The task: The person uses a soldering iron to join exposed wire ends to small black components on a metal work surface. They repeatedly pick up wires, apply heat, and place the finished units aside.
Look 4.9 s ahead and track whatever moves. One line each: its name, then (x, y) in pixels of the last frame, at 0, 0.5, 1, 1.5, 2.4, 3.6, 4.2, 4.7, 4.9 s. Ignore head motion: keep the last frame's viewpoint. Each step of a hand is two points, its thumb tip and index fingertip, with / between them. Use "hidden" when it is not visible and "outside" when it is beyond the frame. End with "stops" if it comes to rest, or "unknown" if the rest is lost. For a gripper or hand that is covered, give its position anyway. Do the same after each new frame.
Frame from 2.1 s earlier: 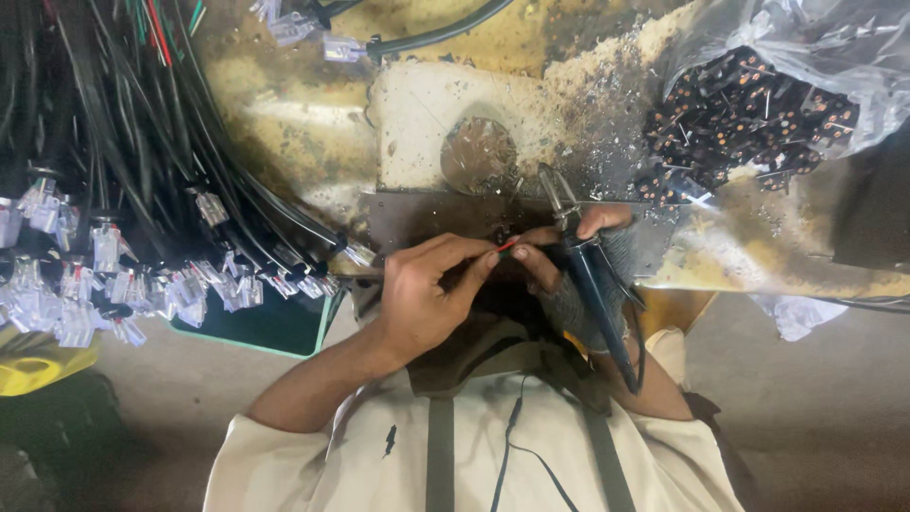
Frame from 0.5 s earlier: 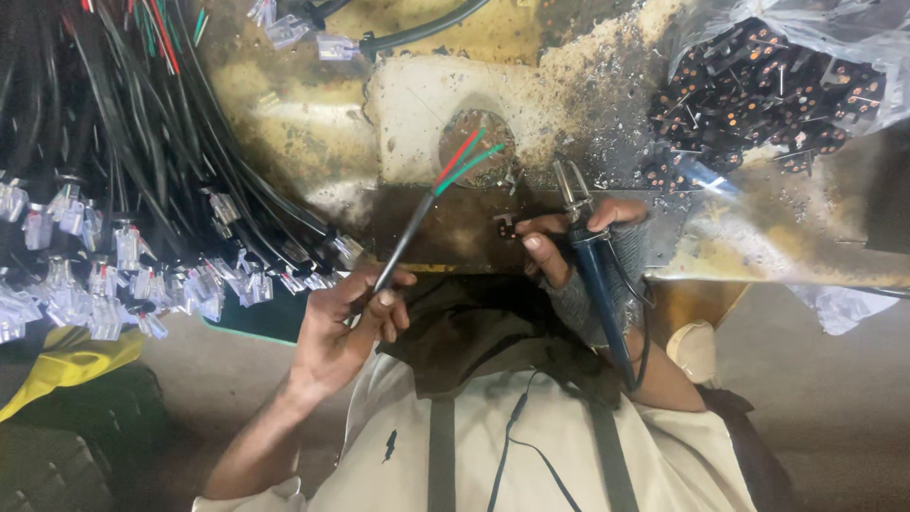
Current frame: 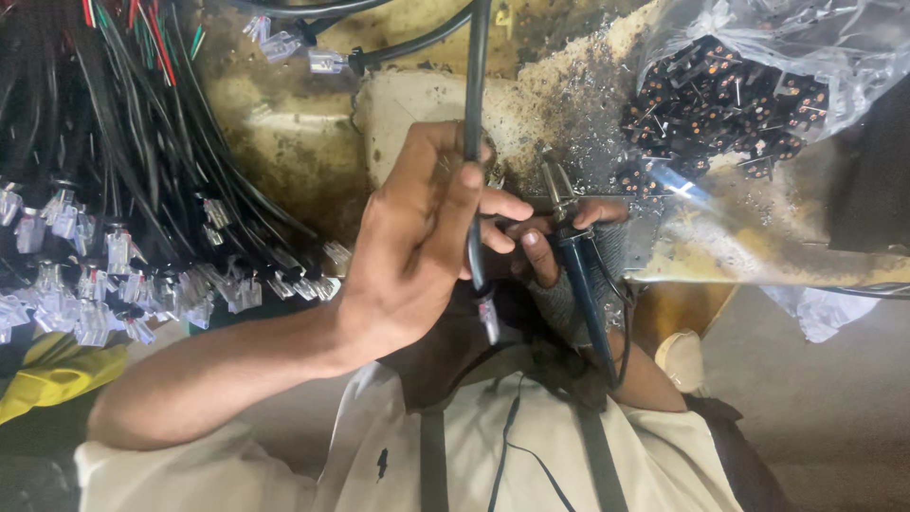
soldering iron with dark blue handle: (577, 265) (563, 192) (564, 245) (579, 259) (606, 270) (582, 287) (580, 282) (562, 297) (602, 328)
black cable with clear connector: hidden hidden hidden hidden (482, 288) (443, 266) (422, 229) (450, 272) (455, 274)
left hand: (472, 174)/(483, 157) outside (736, 306)/(774, 270) (232, 192)/(209, 206) (465, 316)/(455, 309) (482, 256)/(473, 243) (454, 211)/(444, 210) (485, 257)/(476, 246) (489, 261)/(480, 249)
right hand: (528, 231)/(572, 221) (538, 231)/(581, 220) (536, 222)/(578, 211) (534, 228)/(572, 213) (547, 239)/(593, 227) (514, 266)/(515, 257) (517, 262)/(538, 254) (527, 282)/(575, 249) (561, 289)/(568, 280)

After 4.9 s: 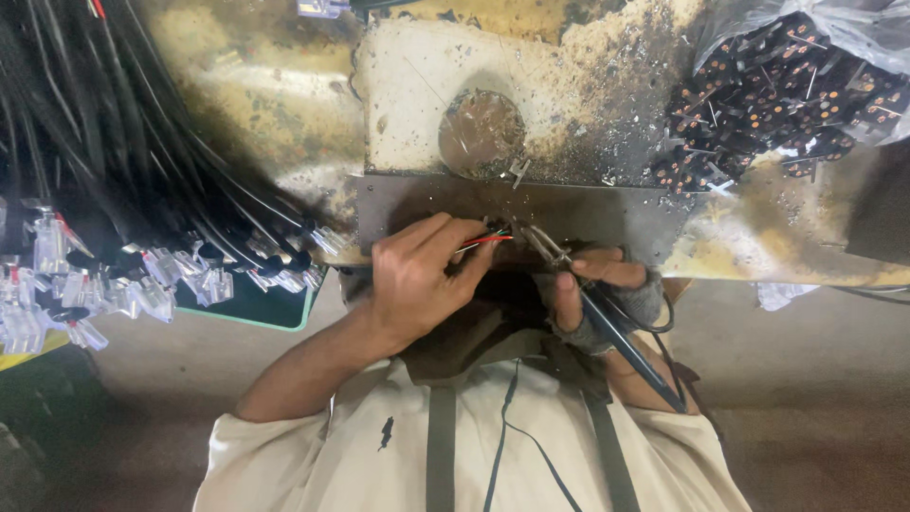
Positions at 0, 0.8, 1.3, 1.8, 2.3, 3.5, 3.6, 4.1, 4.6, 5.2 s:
soldering iron with dark blue handle: (597, 310) (583, 313) (587, 316) (587, 317) (577, 298) (559, 263) (560, 261) (558, 279) (526, 282) (550, 288)
black cable with clear connector: (452, 255) (464, 243) (467, 244) (468, 245) (466, 242) (452, 238) (428, 235) (433, 250) (439, 263) (447, 247)
small black component with metal contacts: (499, 226) (499, 226) (499, 226) (499, 226) (499, 226) (489, 228) (473, 212) (487, 231) (481, 221) (482, 223)
left hand: (489, 241)/(481, 229) (498, 238)/(483, 222) (501, 240)/(488, 224) (499, 241)/(488, 228) (496, 238)/(485, 223) (468, 223)/(459, 224) (449, 203)/(441, 213) (469, 224)/(454, 233) (480, 258)/(477, 256) (477, 232)/(463, 233)
right hand: (557, 267)/(566, 260) (550, 275)/(561, 280) (564, 275)/(571, 274) (537, 293)/(553, 295) (550, 282)/(573, 264) (504, 235)/(501, 225) (502, 238)/(499, 226) (500, 266)/(520, 246) (490, 273)/(514, 257) (514, 265)/(529, 237)

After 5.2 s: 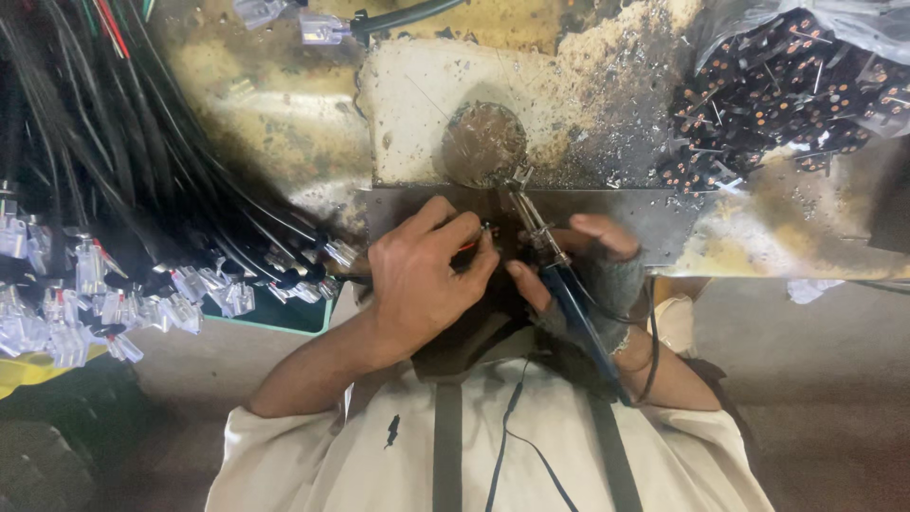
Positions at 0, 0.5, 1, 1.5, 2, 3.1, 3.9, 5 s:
soldering iron with dark blue handle: (563, 289) (569, 316) (570, 318) (588, 312) (584, 313) (712, 198) (621, 246) (568, 253)
right hand: (526, 266)/(540, 239) (563, 283)/(569, 292) (555, 284)/(556, 300) (549, 283)/(567, 274) (552, 280)/(563, 282) (681, 140)/(705, 130) (629, 207)/(617, 185) (515, 223)/(568, 211)

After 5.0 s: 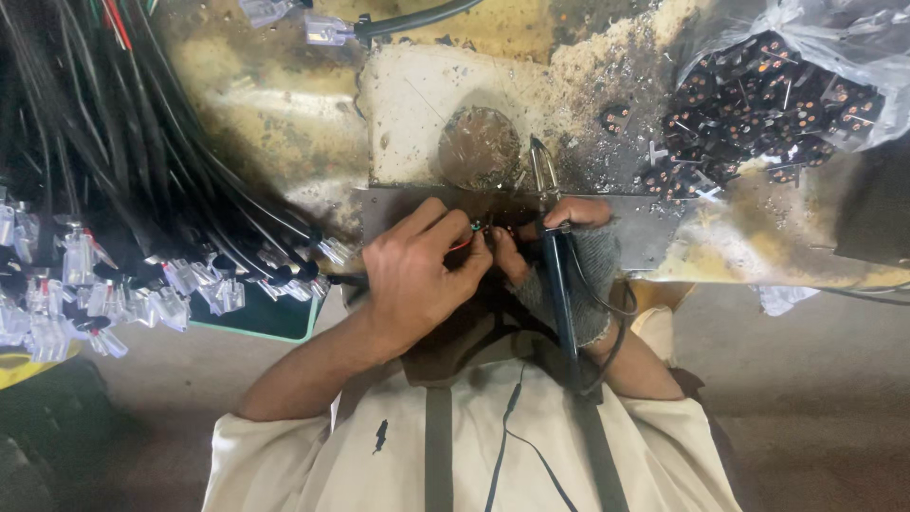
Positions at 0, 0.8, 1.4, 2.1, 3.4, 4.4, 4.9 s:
soldering iron with dark blue handle: (556, 259) (556, 249) (543, 257) (576, 264) (568, 264) (559, 292) (555, 320)
black cable with clear connector: (451, 249) (278, 83) hidden hidden hidden hidden hidden
left hand: (479, 237)/(459, 244) (397, 139)/(383, 114) (142, 187)/(113, 140) (486, 246)/(485, 229) (473, 250)/(469, 236) (477, 244)/(473, 230) (490, 246)/(483, 232)
right hand: (504, 229)/(556, 218) (501, 216)/(556, 205) (497, 228)/(544, 218) (520, 230)/(514, 223) (510, 239)/(505, 232) (507, 263)/(534, 228) (533, 285)/(547, 285)

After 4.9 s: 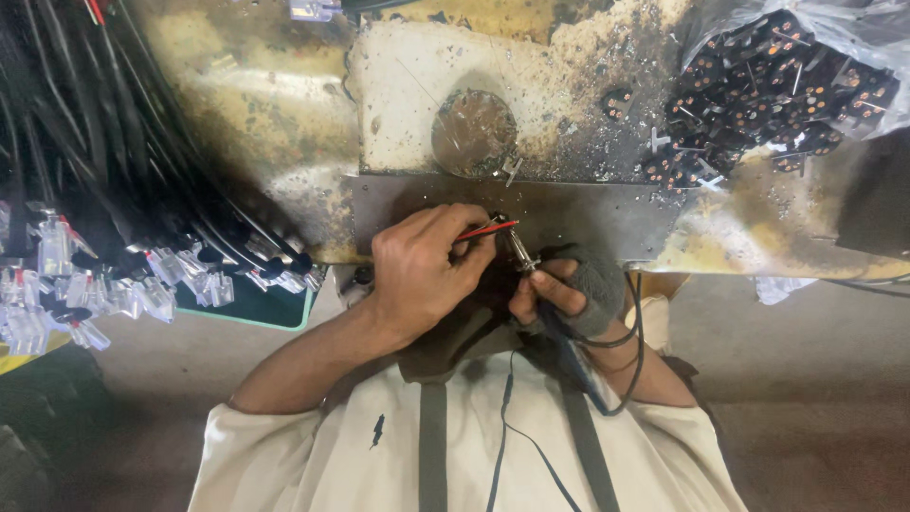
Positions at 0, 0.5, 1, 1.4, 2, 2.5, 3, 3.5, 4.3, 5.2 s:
soldering iron with dark blue handle: (552, 310) (566, 307) (562, 308) (587, 309) (582, 310) (581, 309) (560, 300) (545, 290) (589, 263) (582, 259)
right hand: (530, 274)/(544, 274) (554, 269)/(558, 281) (550, 267)/(553, 277) (570, 270)/(570, 271) (560, 280)/(571, 283) (560, 265)/(570, 281) (538, 277)/(542, 270) (534, 286)/(516, 277) (520, 234)/(537, 221) (518, 227)/(517, 225)

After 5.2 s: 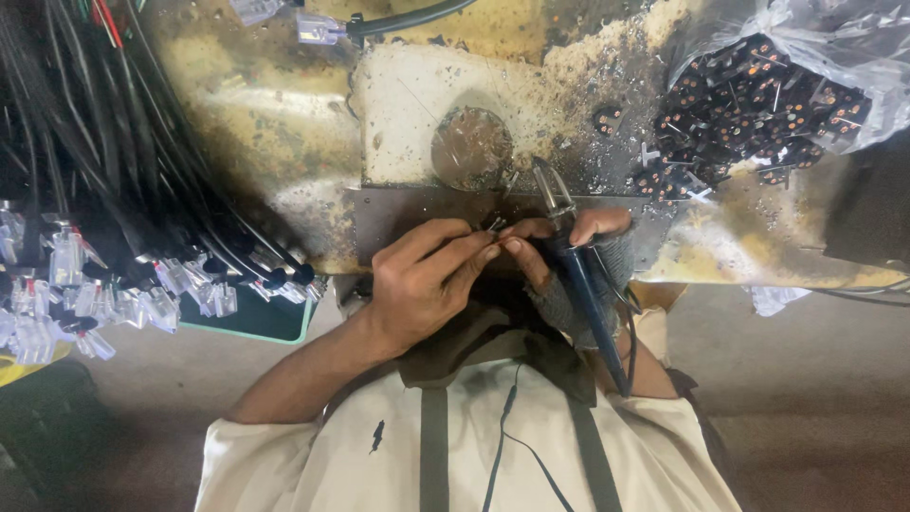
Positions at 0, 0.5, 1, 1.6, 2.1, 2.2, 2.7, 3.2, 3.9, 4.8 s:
soldering iron with dark blue handle: (579, 270) (560, 271) (549, 282) (535, 288) (560, 300) (543, 324) (580, 319) (566, 326) (584, 318) (657, 217)
black cable with clear connector: (455, 250) (439, 245) (431, 249) (443, 265) (449, 259) (452, 259) (456, 248) stops
small black component with metal contacts: (493, 226) (472, 217) (477, 230) stops
left hand: (491, 247)/(482, 238) (461, 217)/(454, 223) (459, 222)/(447, 234) (473, 265)/(461, 260) (476, 242)/(460, 249) (479, 243)/(462, 251) (480, 244)/(460, 244) (484, 245)/(461, 242) (481, 242)/(460, 240) (479, 238)/(459, 240)
right hand: (515, 239)/(514, 237) (503, 236)/(510, 238) (489, 262)/(498, 241) (498, 263)/(509, 242) (521, 275)/(555, 251) (522, 286)/(548, 273) (548, 287)/(562, 282) (547, 285)/(561, 289) (551, 284)/(559, 286) (600, 174)/(635, 162)

